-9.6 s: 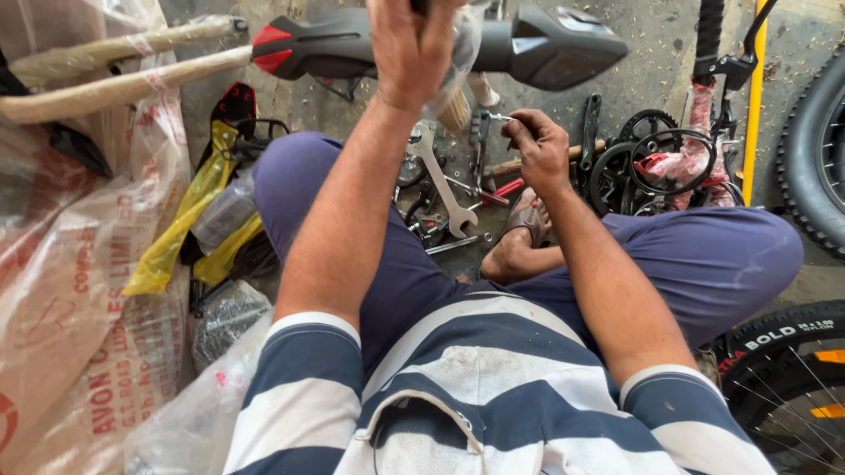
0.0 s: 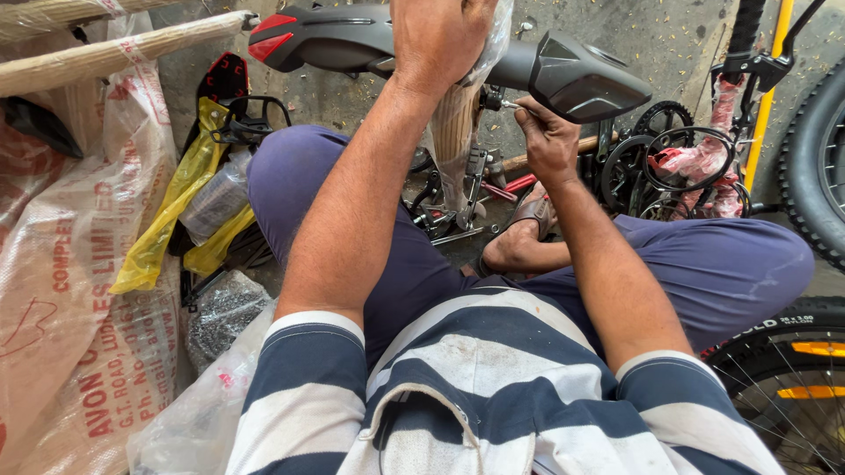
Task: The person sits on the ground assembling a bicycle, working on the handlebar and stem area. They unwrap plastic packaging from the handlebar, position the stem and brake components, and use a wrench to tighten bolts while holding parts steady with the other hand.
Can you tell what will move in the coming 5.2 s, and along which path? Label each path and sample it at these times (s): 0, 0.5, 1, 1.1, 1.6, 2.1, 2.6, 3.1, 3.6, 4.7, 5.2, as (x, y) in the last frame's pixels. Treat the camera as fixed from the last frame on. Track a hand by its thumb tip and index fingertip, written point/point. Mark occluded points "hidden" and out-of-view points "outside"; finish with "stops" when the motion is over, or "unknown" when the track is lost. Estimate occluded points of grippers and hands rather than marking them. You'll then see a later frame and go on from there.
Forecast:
small metal hex wrench: (515, 107) (517, 111) (526, 110) (525, 112) (529, 111) (519, 112) (517, 114) (516, 110) (510, 102) (506, 140) (483, 130)
right hand: (517, 113)/(517, 103) (526, 119)/(521, 104) (548, 111)/(535, 111) (545, 110)/(530, 115) (547, 114)/(528, 111) (522, 110)/(512, 119) (518, 116)/(513, 113) (518, 114)/(516, 106) (516, 97)/(509, 117) (505, 141)/(508, 140) (486, 132)/(487, 132)

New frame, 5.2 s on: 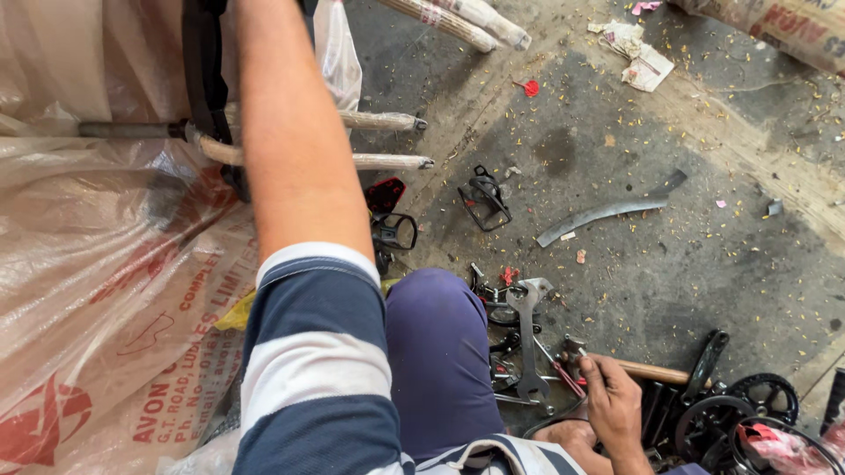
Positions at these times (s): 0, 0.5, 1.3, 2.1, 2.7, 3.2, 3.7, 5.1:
second wrapped bicycle fork with black and red mudguard: (218, 139) (218, 139) (236, 152) (459, 350) (516, 357) (492, 317) (481, 262) (519, 284)
small metal hex wrench: (582, 355) (578, 354) (571, 375) hidden hidden hidden hidden hidden
right hand: (585, 362)/(585, 356) (589, 367)/(589, 362) (575, 384)/(579, 380) (583, 468)/outside (629, 444)/(640, 410) (637, 362)/(659, 367) (494, 365)/(496, 358) (590, 357)/(589, 342)

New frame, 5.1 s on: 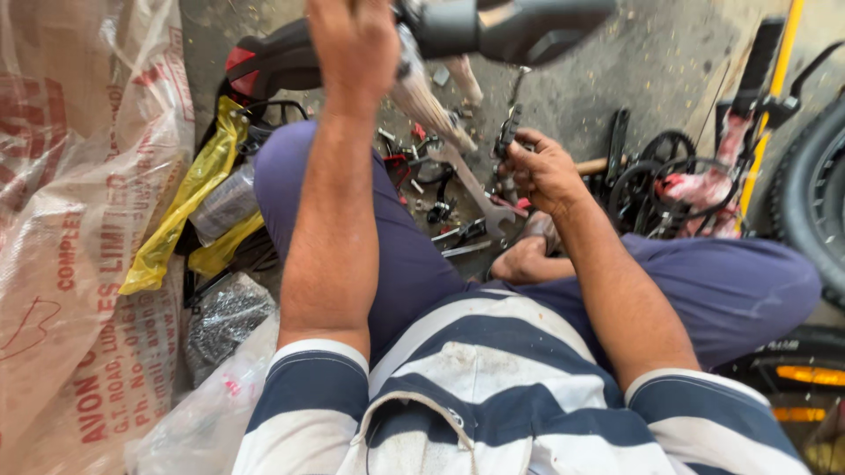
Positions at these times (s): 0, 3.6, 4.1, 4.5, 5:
second wrapped bicycle fork with black and red mudguard: (407, 50) hidden (399, 55) (421, 51) (441, 64)
black V-brake arm: (508, 129) (482, 203) (455, 179) (479, 205) (510, 150)
right hand: (512, 144)/(507, 133) (480, 213)/(480, 207) (439, 191)/(452, 191) (470, 218)/(478, 200) (500, 175)/(512, 131)

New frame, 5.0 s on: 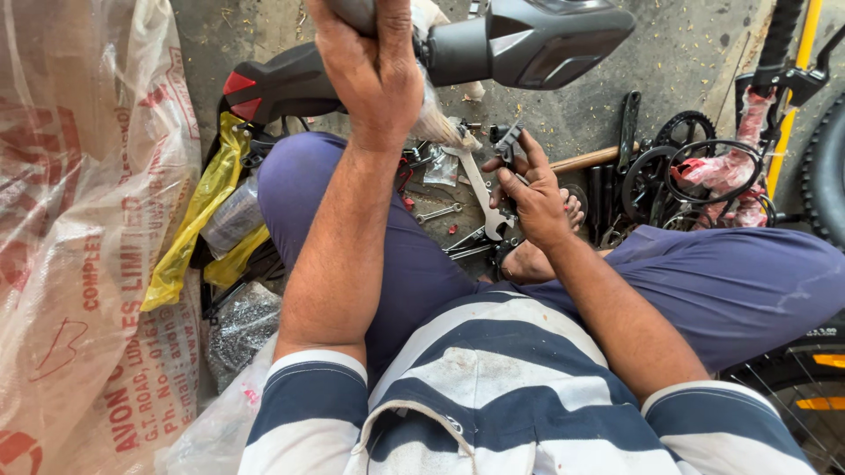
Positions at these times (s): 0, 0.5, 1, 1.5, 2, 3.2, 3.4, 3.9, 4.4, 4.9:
second wrapped bicycle fork with black and red mudguard: (422, 73) (417, 70) (416, 72) (422, 72) (420, 72) (418, 66) (417, 63) (418, 63) (384, 78) (409, 60)
black V-brake arm: (510, 148) (491, 143) (477, 147) (468, 148) (466, 155) (471, 155) (470, 154) (466, 156) (460, 142) (471, 118)
left hand: outside outside (402, 4)/outside (409, 14)/outside (409, 6)/(386, 1) (408, 6)/outside (409, 6)/outside (409, 13)/(385, 1) (327, 10)/(307, 21) outside
right hand: (501, 174)/(512, 128) (485, 166)/(502, 120) (476, 175)/(493, 124) (467, 160)/(491, 115) (457, 178)/(463, 132) (473, 129)/(473, 113) (478, 127)/(479, 114) (471, 126)/(470, 120) (527, 157)/(529, 152) (483, 190)/(487, 191)

